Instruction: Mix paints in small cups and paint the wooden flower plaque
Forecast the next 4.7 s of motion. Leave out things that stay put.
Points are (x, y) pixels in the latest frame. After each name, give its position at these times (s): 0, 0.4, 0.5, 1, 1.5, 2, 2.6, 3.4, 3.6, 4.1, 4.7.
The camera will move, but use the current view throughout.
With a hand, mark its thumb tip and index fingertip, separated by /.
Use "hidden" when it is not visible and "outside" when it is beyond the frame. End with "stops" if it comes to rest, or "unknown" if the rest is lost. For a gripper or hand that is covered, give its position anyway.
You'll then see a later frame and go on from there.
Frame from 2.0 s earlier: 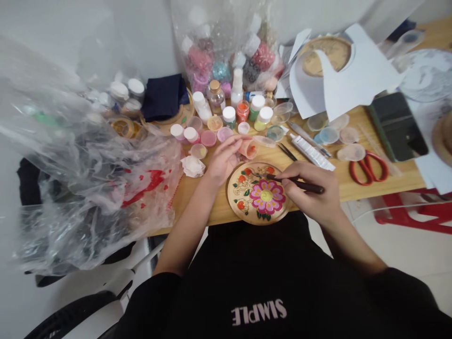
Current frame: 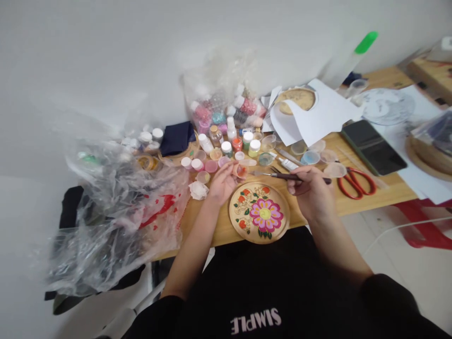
dark-handled palette knife: (291, 177) (284, 177) (283, 180) (281, 175) (286, 168) (293, 166) (297, 163) (288, 166) (288, 166) (290, 165) (295, 164)
right hand: (296, 174)/(295, 175) (279, 179)/(279, 174) (277, 182)/(278, 178) (277, 181)/(271, 176) (281, 172)/(276, 170) (287, 172)/(283, 169) (294, 161)/(294, 163) (289, 157)/(286, 163) (287, 157)/(284, 164) (291, 156)/(287, 163) (295, 156)/(292, 163)

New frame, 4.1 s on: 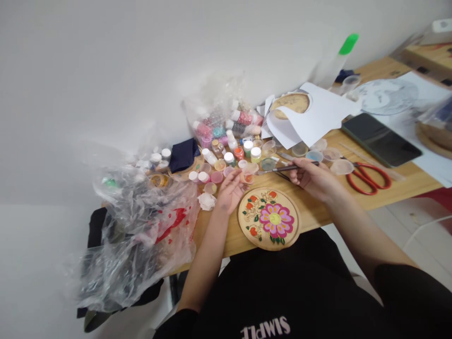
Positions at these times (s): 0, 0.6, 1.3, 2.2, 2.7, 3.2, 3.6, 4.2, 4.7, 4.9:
dark-handled palette knife: (292, 168) (297, 166) (291, 169) (299, 168) (287, 169) (245, 181) (228, 197) (229, 187) (232, 190) hidden
small clear cup of orange paint: (247, 177) (247, 177) (244, 176) (243, 175) (245, 179) (209, 185) (174, 228) (186, 229) (212, 212) (220, 200)
left hand: (242, 175)/(241, 171) (241, 174)/(240, 171) (240, 175)/(238, 172) (239, 174)/(236, 171) (241, 174)/(239, 172) (204, 184)/(202, 182) (169, 226)/(164, 225) (187, 218)/(190, 224) (213, 203)/(219, 206) (217, 193)/(225, 201)
right hand: (291, 159)/(289, 166) (295, 158)/(294, 165) (287, 160)/(287, 167) (297, 167)/(296, 165) (286, 173)/(284, 167) (249, 182)/(242, 181) (232, 198)/(225, 202) (242, 187)/(233, 195) (245, 186)/(225, 189) (244, 194)/(223, 194)

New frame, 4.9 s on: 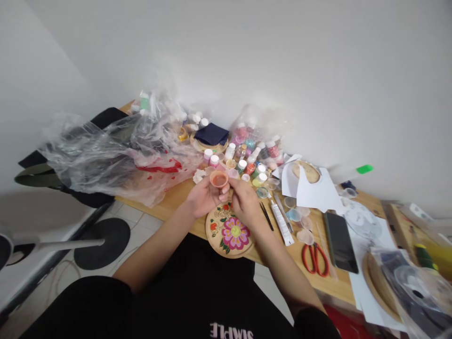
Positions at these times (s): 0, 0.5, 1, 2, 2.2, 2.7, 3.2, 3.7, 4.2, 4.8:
small clear cup of orange paint: (219, 180) (226, 178) (229, 183) (229, 184) (227, 185) (235, 179) (236, 180) (238, 179) (240, 180) (250, 165)
left hand: (219, 175)/(224, 182) (222, 171)/(226, 177) (227, 178)/(225, 181) (229, 180)/(228, 178) (228, 180)/(228, 179) (229, 186)/(237, 172) (233, 181)/(238, 180) (237, 181)/(242, 182) (235, 180)/(243, 179) (242, 168)/(249, 161)
right hand: (235, 193)/(221, 179) (238, 183)/(231, 174) (234, 184)/(227, 174) (228, 186)/(223, 179) (228, 187)/(224, 179) (234, 186)/(235, 172) (234, 186)/(234, 169) (235, 185)/(233, 170) (234, 184)/(237, 168) (249, 172)/(250, 156)

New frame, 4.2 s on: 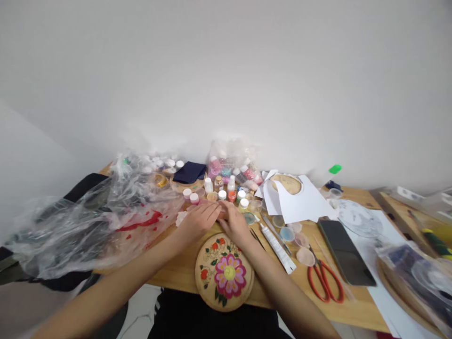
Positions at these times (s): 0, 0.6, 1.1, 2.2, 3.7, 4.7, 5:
small clear cup of orange paint: (222, 212) (223, 198) (230, 190) (232, 193) (232, 208) (237, 214) (237, 214)
left hand: (215, 215)/(224, 211) (215, 203)/(221, 195) (225, 193)/(230, 184) (228, 196)/(235, 186) (226, 211)/(229, 210) (235, 214)/(232, 217) (233, 210)/(232, 214)
right hand: (219, 217)/(217, 200) (225, 205)/(221, 190) (233, 192)/(230, 183) (235, 198)/(234, 185) (263, 194)/(264, 188) (273, 204)/(275, 198) (274, 207)/(277, 203)

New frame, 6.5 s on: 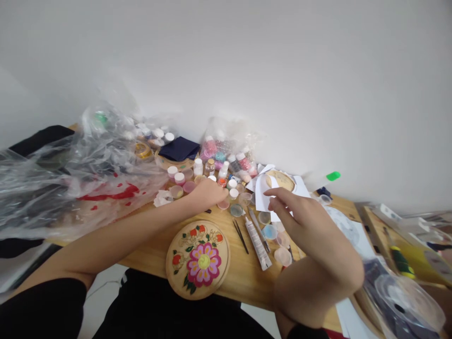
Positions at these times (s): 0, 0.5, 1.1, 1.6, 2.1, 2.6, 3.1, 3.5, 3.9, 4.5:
orange paint jar: (222, 182) hidden hidden (224, 183) (224, 180) (235, 172) (221, 164) (203, 155) (170, 137) (167, 136)
white jar cap: hidden (231, 178) (246, 175) (249, 177) (254, 177) (263, 175) (257, 165) (250, 150) (235, 120) (183, 109)
right hand: (272, 199)/(265, 201) (235, 190)/(231, 170) (244, 181)/(242, 176) (246, 183)/(245, 178) (251, 181)/(249, 177) (259, 181)/(254, 171) unknown

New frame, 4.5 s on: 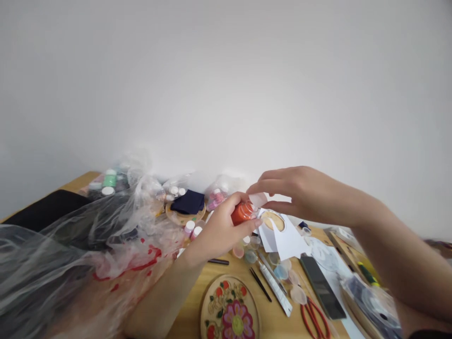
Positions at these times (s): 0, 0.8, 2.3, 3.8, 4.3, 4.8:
orange paint jar: (242, 213) (236, 217) (224, 200) stops
white jar cap: (257, 200) (249, 209) (231, 189) stops
left hand: (261, 220)/(255, 206) (262, 222)/(258, 205) (237, 199)/(230, 182) (238, 198)/(229, 179) (239, 201)/(228, 176) (239, 200)/(227, 174)
right hand: (262, 205)/(248, 202) (268, 210)/(244, 217) (234, 198)/(233, 191) (228, 196)/(238, 194) (235, 203)/(233, 191) (237, 200)/(227, 186)

